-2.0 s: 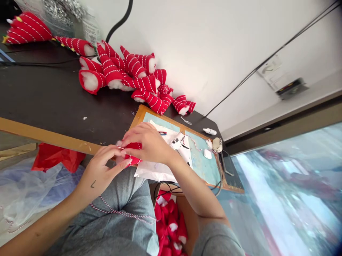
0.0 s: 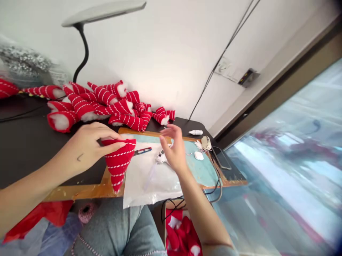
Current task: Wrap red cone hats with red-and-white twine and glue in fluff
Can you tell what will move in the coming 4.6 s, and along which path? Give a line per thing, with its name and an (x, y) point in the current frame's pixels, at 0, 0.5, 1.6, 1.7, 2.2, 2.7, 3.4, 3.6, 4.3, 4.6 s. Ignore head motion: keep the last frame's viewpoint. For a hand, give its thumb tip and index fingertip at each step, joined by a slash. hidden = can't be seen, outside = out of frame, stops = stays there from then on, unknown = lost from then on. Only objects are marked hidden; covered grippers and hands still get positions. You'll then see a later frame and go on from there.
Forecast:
red cone hat wrapped in twine: (119, 159) (122, 164) (121, 166) (121, 165) stops
white hot glue gun: (163, 154) (166, 154) (157, 194) (160, 200) (145, 208) (147, 208) (171, 158) (167, 157) (169, 162) (169, 162)
left hand: (123, 142)/(122, 144) (115, 176)/(123, 177) (114, 181)/(121, 184) (113, 180)/(124, 183) (115, 183)/(125, 186) (114, 184)/(122, 187) (113, 180)/(122, 181) (112, 180)/(122, 180) (115, 178)/(122, 177) (116, 179)/(124, 176)
right hand: (160, 140)/(164, 130) (169, 165)/(168, 155) (145, 198)/(141, 198) (146, 206)/(142, 204) (135, 214)/(135, 217) (138, 215)/(139, 221) (176, 167)/(174, 163) (171, 165)/(171, 159) (130, 183)/(127, 184) (128, 181)/(126, 182)

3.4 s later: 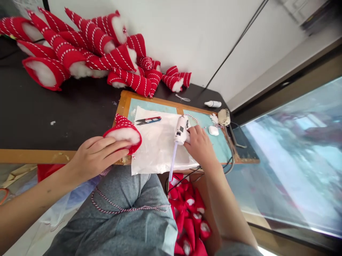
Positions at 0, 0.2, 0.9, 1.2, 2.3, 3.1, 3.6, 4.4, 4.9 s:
red cone hat wrapped in twine: (125, 134) (124, 134) (124, 134) (125, 133) (125, 132) (126, 132) (126, 132) (105, 141) (115, 168)
left hand: (118, 149)/(128, 151) (117, 150)/(128, 150) (120, 148)/(128, 148) (120, 149)/(129, 147) (121, 151)/(129, 149) (121, 150)/(130, 150) (120, 151)/(134, 152) (89, 113)/(87, 112) (87, 143)/(98, 139)
right hand: (188, 140)/(186, 135) (182, 138)/(181, 132) (137, 154)/(134, 156) (134, 152)/(132, 153) (138, 153)/(134, 153) (140, 154)/(134, 148) (139, 154)/(133, 146) (108, 157)/(146, 113) (107, 183)/(134, 138)

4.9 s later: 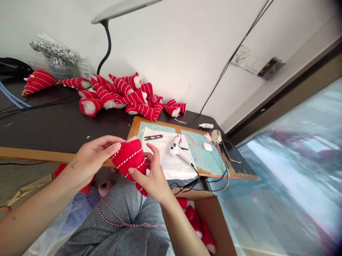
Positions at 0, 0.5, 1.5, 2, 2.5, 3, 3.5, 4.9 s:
red cone hat wrapped in twine: (132, 162) (135, 162) (137, 173) (137, 177) (135, 180) (136, 178) (137, 177) (141, 175)
white hot glue gun: (178, 149) (178, 149) (176, 145) (163, 181) (162, 180) (164, 180) (159, 183) (166, 179)
left hand: (122, 142)/(124, 143) (130, 144)/(130, 148) (130, 149)/(130, 151) (133, 151)/(130, 152) (135, 154)/(131, 153) (135, 153)/(133, 154) stops
right hand: (126, 172)/(144, 145) (131, 169)/(146, 147) (178, 154)/(177, 148) (153, 181)/(159, 191) (152, 182)/(160, 191) (154, 181)/(162, 190) (153, 184)/(160, 192) (159, 181)/(160, 188)

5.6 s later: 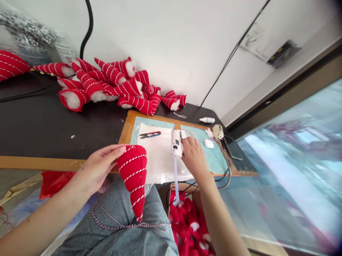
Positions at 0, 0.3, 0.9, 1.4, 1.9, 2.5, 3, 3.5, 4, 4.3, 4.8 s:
red cone hat wrapped in twine: (134, 175) (141, 156) (154, 142) (149, 137) (147, 129) (143, 132) (143, 133) (138, 131) (138, 131) (141, 130) (133, 124)
white hot glue gun: (177, 144) (174, 139) (180, 137) stops
left hand: (130, 149)/(127, 147) (127, 143)/(118, 143) (126, 138)/(126, 142) (147, 139)/(151, 128) (148, 129)/(145, 120) (144, 126)/(140, 126) (144, 128)/(141, 129) (144, 123)/(140, 112) (139, 118)/(144, 121) (139, 124)/(143, 117) (136, 115)/(140, 121)
right hand: (185, 151)/(180, 149) (178, 146)/(178, 138) (159, 139)/(159, 133) (156, 136)/(147, 118) (146, 128)/(148, 120) (142, 129)/(143, 124) (142, 130)/(143, 126) (133, 132)/(138, 126) (134, 133)/(136, 131) (140, 127)/(144, 121) (150, 126)/(149, 118)

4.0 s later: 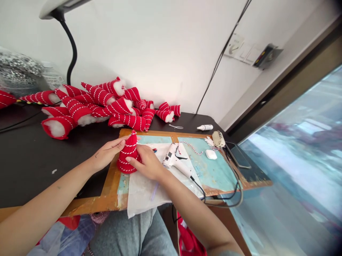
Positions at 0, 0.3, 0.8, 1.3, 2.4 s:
red cone hat wrapped in twine: (129, 154) (131, 152) (122, 147) (119, 147) (127, 155)
left hand: (128, 140)/(135, 141) (127, 148)/(134, 137) (124, 138)/(131, 141) (119, 142)/(129, 138) (129, 154)/(134, 142)
right hand: (124, 157)/(128, 154) (130, 150)/(134, 142) (140, 148)/(139, 139) (134, 159)/(129, 146) (133, 156)/(129, 155)

